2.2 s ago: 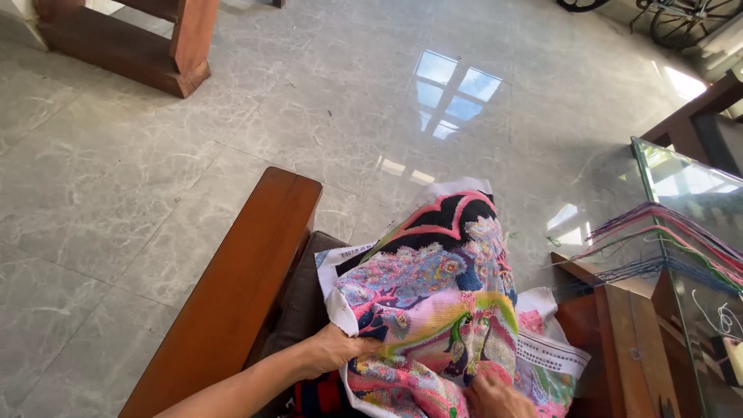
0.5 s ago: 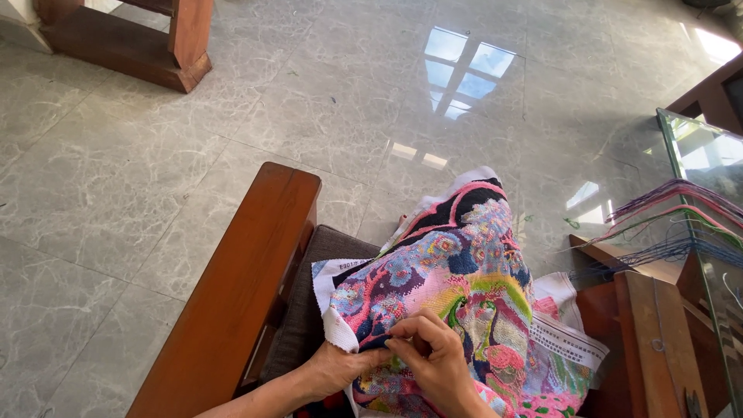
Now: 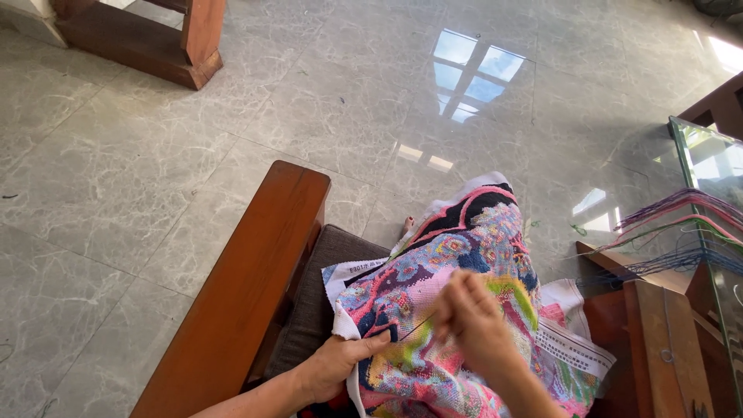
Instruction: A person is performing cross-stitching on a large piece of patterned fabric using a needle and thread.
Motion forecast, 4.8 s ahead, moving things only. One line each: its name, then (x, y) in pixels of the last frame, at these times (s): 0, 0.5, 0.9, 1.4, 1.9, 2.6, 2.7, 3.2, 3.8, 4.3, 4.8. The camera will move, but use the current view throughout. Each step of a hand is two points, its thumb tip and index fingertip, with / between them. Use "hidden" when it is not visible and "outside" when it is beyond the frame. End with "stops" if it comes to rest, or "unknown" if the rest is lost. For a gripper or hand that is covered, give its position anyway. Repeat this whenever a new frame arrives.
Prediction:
sewing needle with dark thread: (446, 302) (418, 328) (395, 351) (489, 260) (536, 237) (429, 357) (414, 357) (404, 356) (402, 355) stops
left hand: (390, 333)/(396, 313) (389, 335)/(395, 323) (390, 355)/(397, 333) (392, 356)/(398, 332) (390, 356)/(399, 329) (397, 359)/(401, 337) (398, 358)/(405, 339) (398, 357)/(404, 338) (399, 357)/(406, 339) (398, 356)/(400, 342) (400, 358)/(385, 362)
right hand: (457, 279)/(449, 302) (680, 272)/(641, 247) (403, 351)/(397, 344) (492, 265)/(494, 266) (545, 233)/(549, 234) (443, 358)/(433, 358) (428, 360)/(422, 360) (415, 362)/(408, 354) (411, 359)/(405, 355) (411, 357)/(404, 357) (402, 361)/(417, 360)

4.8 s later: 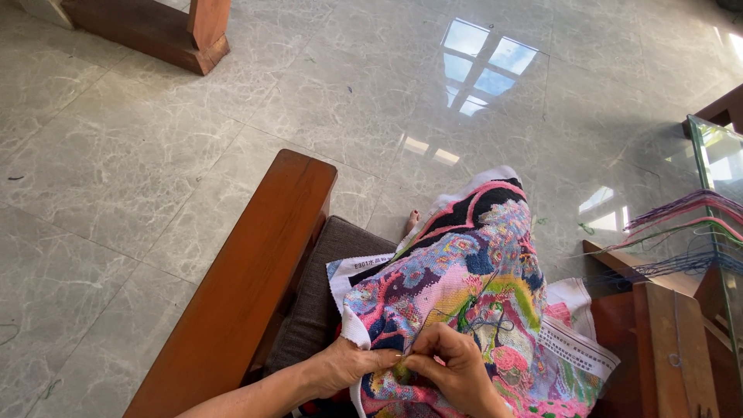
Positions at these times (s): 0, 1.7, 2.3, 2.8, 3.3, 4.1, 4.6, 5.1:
left hand: (403, 355)/(388, 359) (392, 374)/(406, 352) (398, 366)/(401, 338) stops

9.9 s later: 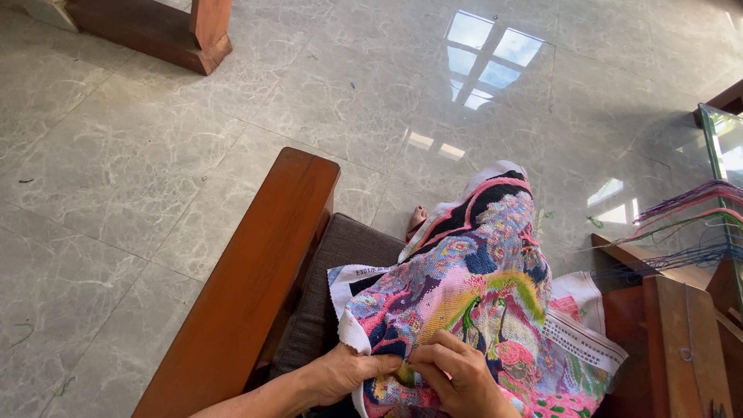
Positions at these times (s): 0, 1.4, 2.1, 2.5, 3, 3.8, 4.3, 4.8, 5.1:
sewing needle with dark thread: (405, 361) hidden hidden (413, 366) (412, 367) (419, 368) (430, 371) (420, 362) (410, 340)
left hand: (401, 359)/(408, 340) (404, 362)/(410, 339) (404, 370)/(408, 331) (407, 369)/(409, 332) (407, 369)/(408, 330) (409, 355)/(419, 342) (422, 365)/(436, 356) (419, 364)/(434, 359) (407, 366)/(416, 340)

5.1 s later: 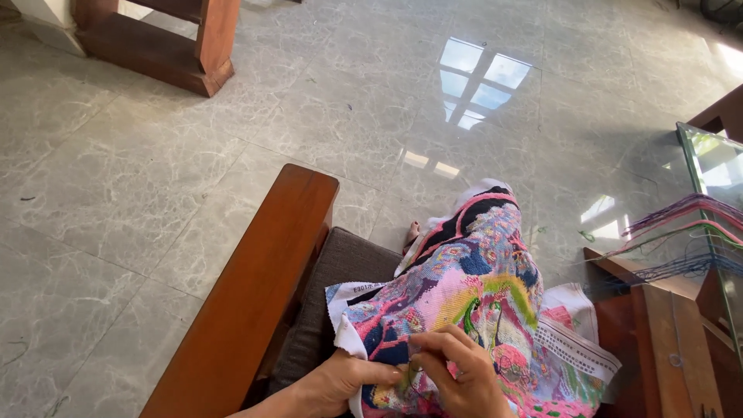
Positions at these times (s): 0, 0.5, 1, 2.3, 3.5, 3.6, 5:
sewing needle with dark thread: (409, 346) (469, 286) (410, 338) (401, 369) (401, 365) (399, 365) hidden
left hand: (405, 372)/(414, 347) (395, 363)/(399, 337) (392, 369)/(401, 348) (395, 366)/(402, 340) (397, 364)/(402, 348) (396, 365)/(401, 348) (396, 383)/(408, 355)
right hand: (415, 355)/(411, 342) (499, 274)/(487, 281) (434, 335)/(423, 328) (418, 373)/(408, 368) (414, 368)/(404, 366) (411, 369)/(403, 366) (409, 411)/(413, 400)

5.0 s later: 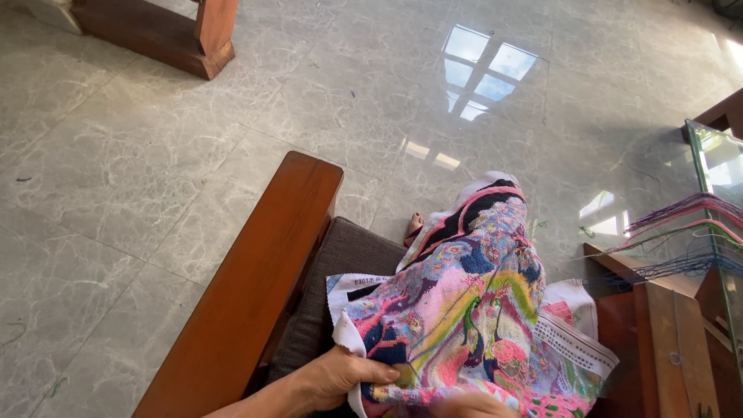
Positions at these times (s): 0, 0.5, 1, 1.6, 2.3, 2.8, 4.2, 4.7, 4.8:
left hand: (398, 375)/(410, 348) (400, 356)/(401, 329) (403, 366)/(405, 335) (402, 366)/(407, 339) (405, 369)/(410, 335) (398, 365)/(403, 329) (400, 366)/(403, 335) (402, 357)/(403, 326) (403, 354)/(401, 321)

